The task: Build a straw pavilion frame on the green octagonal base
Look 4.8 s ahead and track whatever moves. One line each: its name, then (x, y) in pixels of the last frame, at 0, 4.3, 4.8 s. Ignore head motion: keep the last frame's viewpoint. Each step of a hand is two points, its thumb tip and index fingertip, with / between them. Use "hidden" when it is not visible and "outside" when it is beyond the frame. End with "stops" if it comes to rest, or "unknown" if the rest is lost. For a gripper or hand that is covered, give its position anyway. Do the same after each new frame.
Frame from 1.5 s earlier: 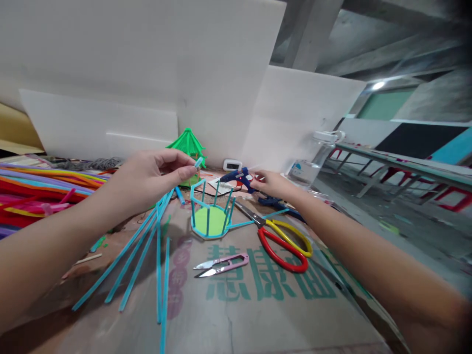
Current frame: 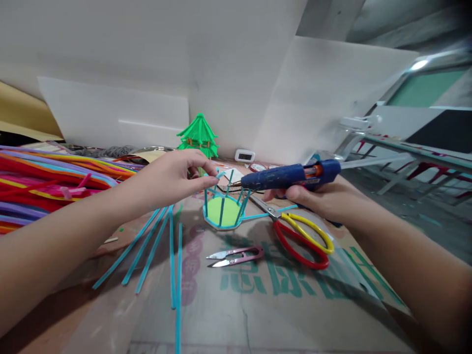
blue hot glue gun: (295, 176) (284, 183) (285, 183)
right hand: (278, 193)/(275, 198) (266, 196)/(269, 194) (267, 198)/(268, 194)

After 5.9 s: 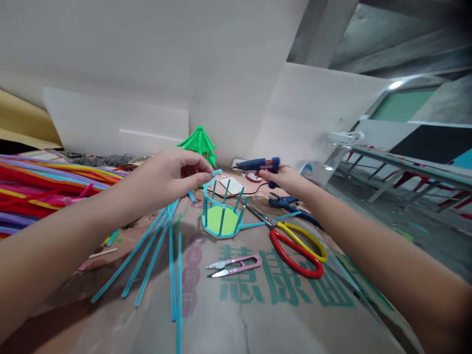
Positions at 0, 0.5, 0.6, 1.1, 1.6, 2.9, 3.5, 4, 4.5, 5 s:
blue hot glue gun: (260, 165) (248, 177) stops
short blue straw piece: (217, 172) (221, 183) (222, 184) (231, 190) (233, 198) (234, 203) (231, 207) (226, 205) stops
left hand: (213, 179)/(211, 181) (214, 183)/(209, 187) (216, 185)/(209, 188) (222, 191)/(216, 195) (227, 197)/(221, 203) (231, 202)/(227, 209) (228, 207)/(224, 206) (220, 204)/(219, 202) stops
right hand: (256, 173)/(257, 174) (251, 185)/(255, 185) (258, 184)/(262, 183) (268, 163)/(263, 166) (244, 200)/(235, 200) (244, 206)/(239, 205) (243, 203)/(238, 205) (241, 201)/(234, 203) (240, 205)/(232, 207) (240, 205)/(231, 208)

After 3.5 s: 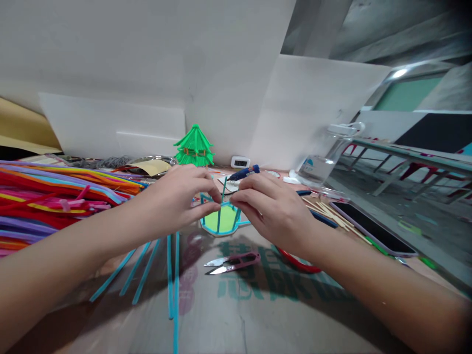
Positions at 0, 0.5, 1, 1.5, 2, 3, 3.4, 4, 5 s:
right hand: (237, 199)/(232, 201) (236, 196)/(229, 199) (235, 201)/(227, 203) (235, 201)/(226, 205) (235, 200)/(224, 202) (234, 202)/(223, 204) (233, 202)/(223, 202) (242, 200)/(241, 190) (228, 222)/(226, 231)

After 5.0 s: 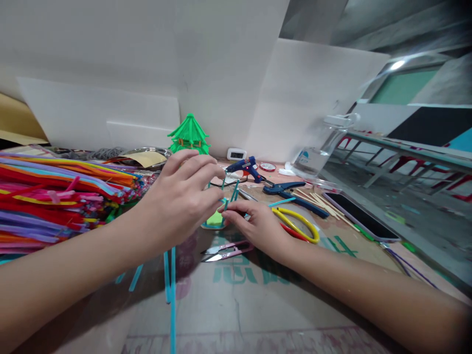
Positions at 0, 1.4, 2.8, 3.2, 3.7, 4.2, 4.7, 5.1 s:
left hand: (220, 198)/(219, 197) (199, 184)/(203, 179) (200, 188)/(206, 191) (201, 189)/(203, 194) (201, 189)/(204, 193) (202, 190)/(204, 194) (203, 190)/(205, 193) (211, 185)/(215, 181)
right hand: (223, 211)/(222, 221) (220, 204)/(221, 190) (218, 195)/(209, 192) (216, 197)/(209, 197) (217, 191)/(211, 194) (216, 193)/(211, 195) (216, 196)/(209, 193) (237, 204)/(235, 197)

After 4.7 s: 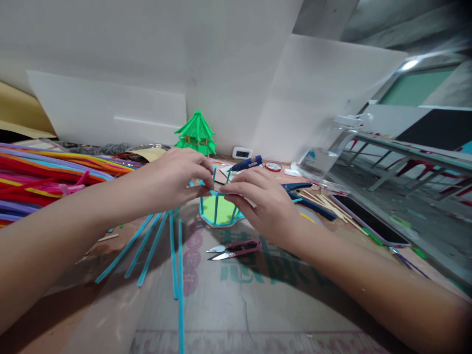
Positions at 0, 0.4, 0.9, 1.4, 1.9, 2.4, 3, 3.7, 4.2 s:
left hand: (212, 189)/(213, 191) (222, 183)/(224, 179) (230, 194)/(230, 193) (231, 193)/(228, 195) (225, 193)/(227, 189) (226, 192)/(226, 193) (228, 193)/(226, 196) (209, 187)/(216, 176) (209, 188)/(212, 189)
right hand: (226, 195)/(219, 191) (246, 203)/(243, 196) (231, 208)/(227, 210) (229, 209)/(226, 211) (232, 209)/(227, 208) (231, 209)/(227, 210) (231, 211)/(227, 214) (241, 201)/(240, 196) (223, 194)/(218, 194)

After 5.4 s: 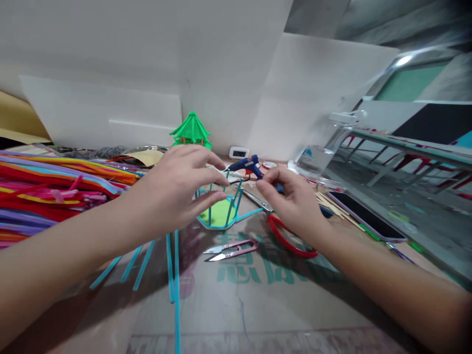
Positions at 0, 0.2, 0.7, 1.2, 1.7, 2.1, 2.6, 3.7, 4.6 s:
blue hot glue gun: (246, 164) (246, 164) (245, 164) (274, 131) (302, 160) (295, 181) (288, 184) (288, 183) (300, 167)
left hand: (225, 192)/(225, 187) (227, 200)/(228, 190) (227, 199)/(228, 192) (225, 202)/(229, 194) (226, 196)/(222, 197) (224, 193)/(219, 195) stops
right hand: (257, 181)/(264, 190) (260, 174)/(269, 181) (246, 178)/(250, 174) (262, 145)/(262, 149) (284, 174)/(280, 186) (285, 199)/(280, 206) (275, 200)/(285, 205) (272, 197)/(280, 196) (296, 177)/(281, 196)

